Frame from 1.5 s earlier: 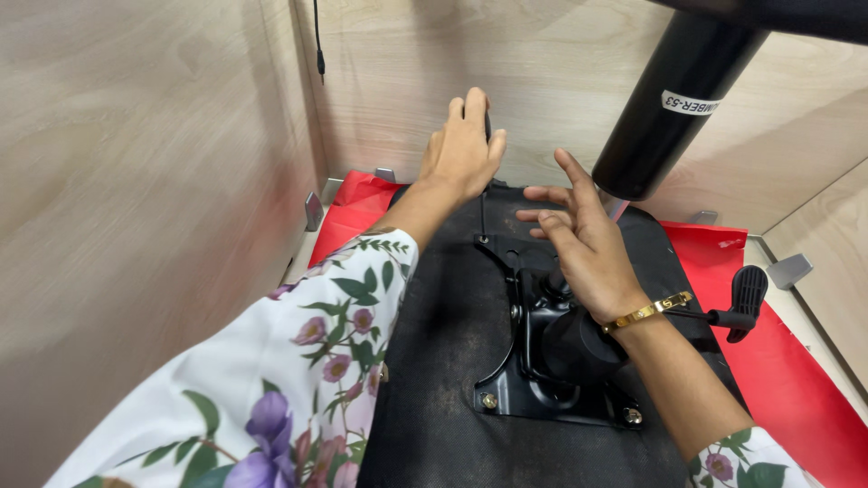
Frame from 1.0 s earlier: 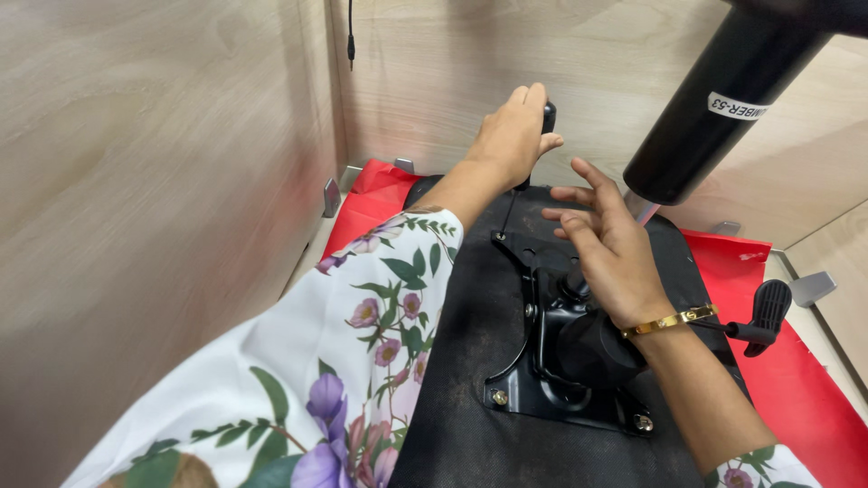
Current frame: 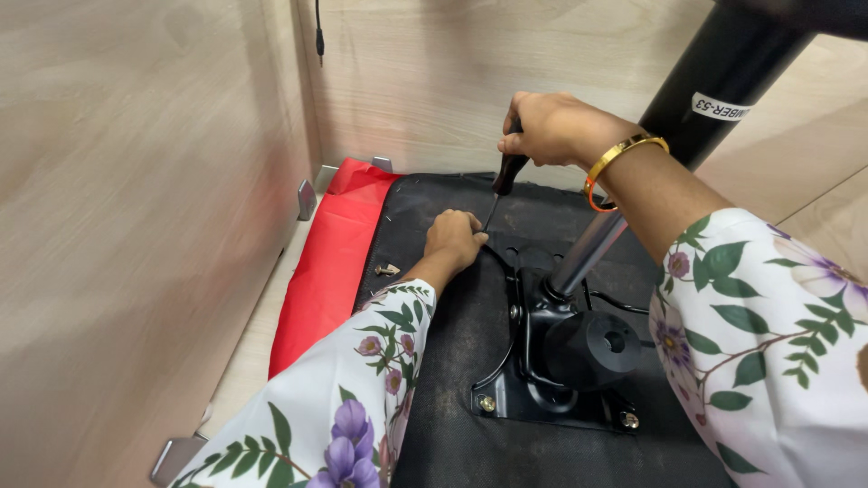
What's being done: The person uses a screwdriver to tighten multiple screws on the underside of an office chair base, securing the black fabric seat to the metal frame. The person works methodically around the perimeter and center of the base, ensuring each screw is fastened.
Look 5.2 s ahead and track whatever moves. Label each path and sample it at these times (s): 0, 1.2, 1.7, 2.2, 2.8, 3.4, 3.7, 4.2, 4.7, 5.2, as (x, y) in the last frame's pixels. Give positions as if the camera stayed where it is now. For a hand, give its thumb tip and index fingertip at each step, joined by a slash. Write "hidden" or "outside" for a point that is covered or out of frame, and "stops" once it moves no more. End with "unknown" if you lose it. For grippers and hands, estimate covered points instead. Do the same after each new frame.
black-handled screwdriver: (509, 169) (502, 175) (503, 175) (504, 178) (504, 176) (501, 170) (497, 174) stops
left hand: (486, 238)/(477, 226) (475, 231)/(478, 226) (475, 232)/(478, 225) (475, 235)/(477, 228) (474, 235)/(474, 228) (469, 249)/(476, 232) (463, 242)/(475, 233) (463, 244)/(474, 234) (480, 239)/(478, 225) (495, 203)/(493, 207)
right hand: (501, 147)/(517, 137) (496, 155)/(508, 140) (490, 143)/(515, 147) (498, 157)/(513, 143) (481, 147)/(499, 136) (503, 152)/(497, 144) (497, 159)/(494, 153) (491, 170)/(501, 158) (499, 179)/(494, 169) (495, 173)/(495, 159)

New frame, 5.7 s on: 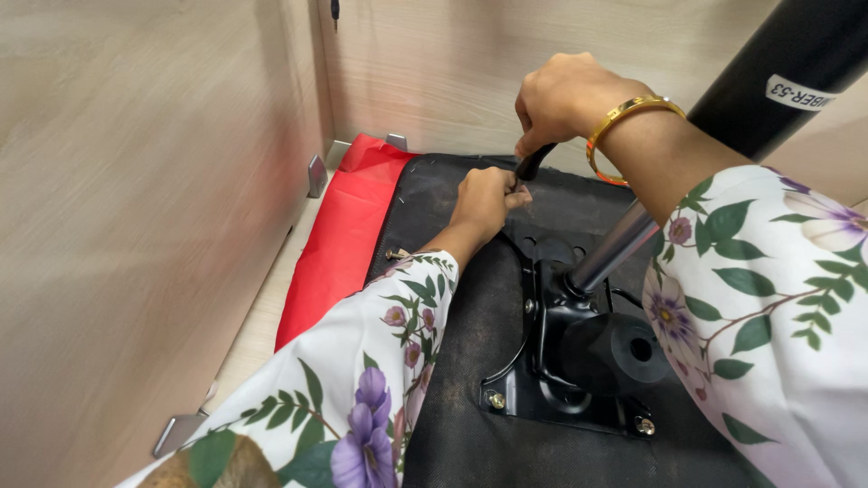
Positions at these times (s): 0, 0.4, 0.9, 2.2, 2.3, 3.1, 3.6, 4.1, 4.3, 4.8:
black-handled screwdriver: (532, 161) (534, 174) (539, 242) (542, 166) (546, 154) stops
left hand: (525, 198)/(525, 192) (491, 241)/(497, 224) stops
right hand: (525, 155)/(542, 136) (533, 179)/(545, 153) (542, 248)/(543, 234) (548, 149)/(554, 114) (552, 140)/(554, 107) (540, 87)/(571, 105) (538, 121)/(542, 107) (534, 137)/(555, 120) (538, 137)/(586, 150) (543, 148)/(551, 122)

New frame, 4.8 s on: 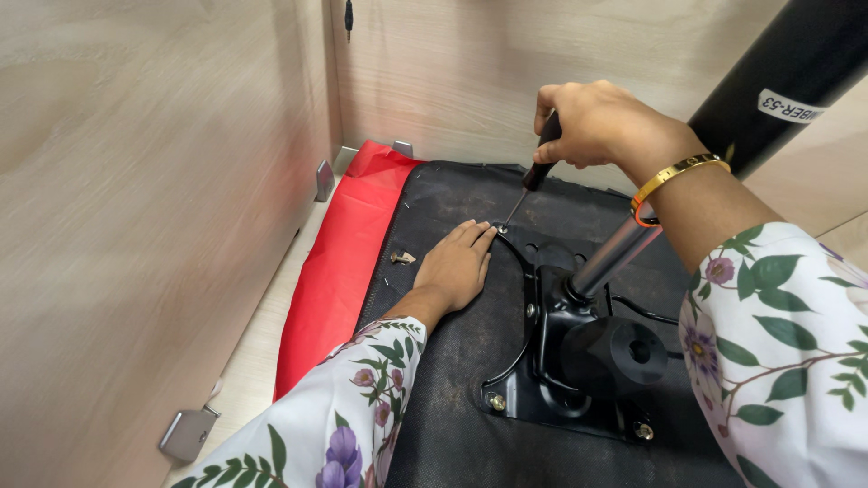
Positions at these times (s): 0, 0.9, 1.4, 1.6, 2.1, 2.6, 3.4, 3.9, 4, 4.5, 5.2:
black-handled screwdriver: (540, 168) (538, 166) (541, 168) (549, 166) (540, 164) (538, 165) (530, 150) (538, 150) (540, 154) (533, 153) (537, 159)
left hand: (488, 255)/(491, 228) (488, 254)/(491, 228) (487, 255)/(489, 229) (487, 257)/(488, 229) (487, 257)/(490, 228) (483, 239)/(488, 219) (560, 163)/(543, 130) (547, 174)/(529, 135) (538, 174)/(533, 136) (540, 178)/(524, 135) (552, 181)/(527, 150)
right hand: (541, 159)/(548, 135) (530, 137)/(542, 129) (547, 154)/(543, 144) (538, 123)/(568, 110) (533, 140)/(542, 132) (545, 159)/(540, 152) (538, 117)/(561, 111) (531, 119)/(559, 101) (535, 121)/(559, 104) (550, 144)/(535, 117) (537, 113)/(569, 110)

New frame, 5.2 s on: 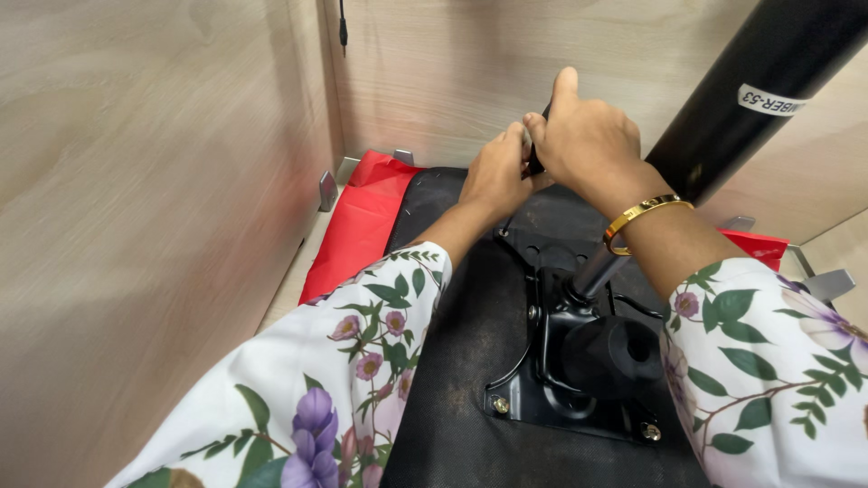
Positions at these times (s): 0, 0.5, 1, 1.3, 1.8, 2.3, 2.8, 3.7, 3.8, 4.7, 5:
black-handled screwdriver: (534, 160) (523, 156) (511, 159) (507, 156) (523, 161) (533, 165) (538, 169) (535, 168) (534, 170) (523, 201) (501, 309)
small metal screw: (503, 232) (502, 232) (509, 235) (503, 233) (504, 233) (506, 231) (505, 235) (504, 230) (502, 229) (504, 244) (505, 249)
left hand: (550, 181)/(525, 152) (539, 170)/(543, 140) (540, 183)/(512, 153) (530, 179)/(506, 165) (541, 185)/(517, 166) (535, 195)/(532, 165) (533, 202)/(534, 179) (534, 194)/(526, 163) (543, 197)/(537, 161) (523, 238)/(500, 202) (486, 300)/(490, 273)
right hand: (531, 114)/(563, 111) (525, 114)/(551, 105) (501, 115)/(515, 112) (497, 129)/(517, 100) (516, 133)/(532, 124) (533, 140)/(537, 130) (526, 133)/(559, 151) (562, 158)/(543, 152) (575, 154)/(548, 159) (522, 196)/(527, 174) (502, 372)/(500, 344)

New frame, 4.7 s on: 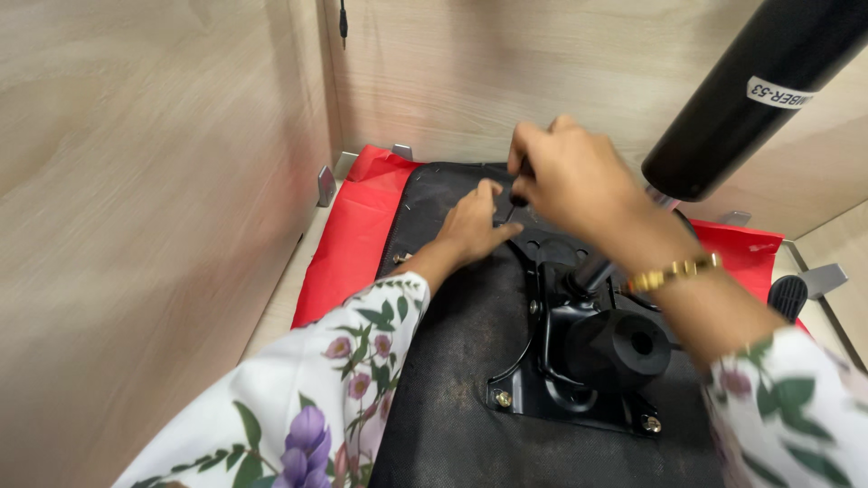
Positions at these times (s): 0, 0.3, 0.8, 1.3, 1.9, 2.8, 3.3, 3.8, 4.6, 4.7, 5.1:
black-handled screwdriver: (521, 192) (500, 305) (531, 423) (562, 457) (565, 456) (564, 460) (558, 463) (536, 447) (570, 446) (574, 447) (596, 473)
small metal screw: hidden (737, 432) (737, 432) (737, 432) (737, 432) (737, 432) (737, 432) (737, 432) (725, 417) stops
left hand: (518, 229)/(495, 193) (481, 291)/(485, 264) (482, 304)/(487, 267) (491, 369)/(489, 326) (502, 409)/(491, 403) (491, 434)/(485, 397) outside/(429, 451) outside/(610, 450) outside outside outside
right hand: (520, 188)/(525, 165) (502, 362)/(500, 334) outside/(541, 478) outside outside/(579, 485) outside outside outside/(628, 486) (723, 417)/(737, 421) (723, 416)/(734, 419) (737, 436)/(736, 423)

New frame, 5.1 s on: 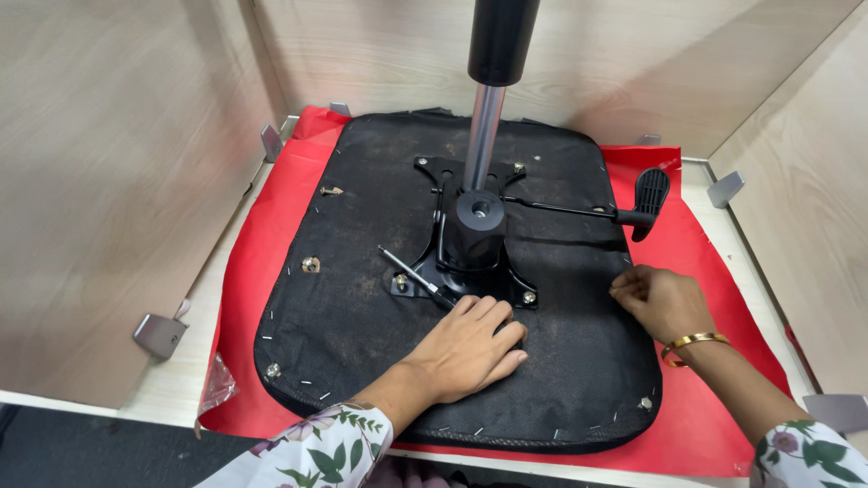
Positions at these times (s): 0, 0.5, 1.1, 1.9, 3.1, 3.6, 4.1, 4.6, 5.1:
black-handled screwdriver: (443, 300) (499, 309) (506, 311) (506, 311) (716, 234) (761, 254) (789, 278) (778, 283) (789, 263)
small metal screw: (616, 286) (607, 290) hidden hidden hidden (628, 297) (635, 295) (641, 293) (634, 292)
left hand: (526, 358)/(517, 339) (591, 339)/(576, 315) (610, 291)/(611, 286) (605, 301)/(611, 281) (710, 241)/(684, 164) (605, 313)/(605, 282) (616, 305)/(621, 288) stops
right hand: (621, 298)/(624, 290) (621, 311)/(624, 289) (600, 334)/(615, 320) (601, 327)/(617, 318) (695, 211)/(700, 180) (769, 192)/(802, 185) (756, 245)/(820, 242) (735, 254)/(802, 241) (763, 219)/(825, 222)

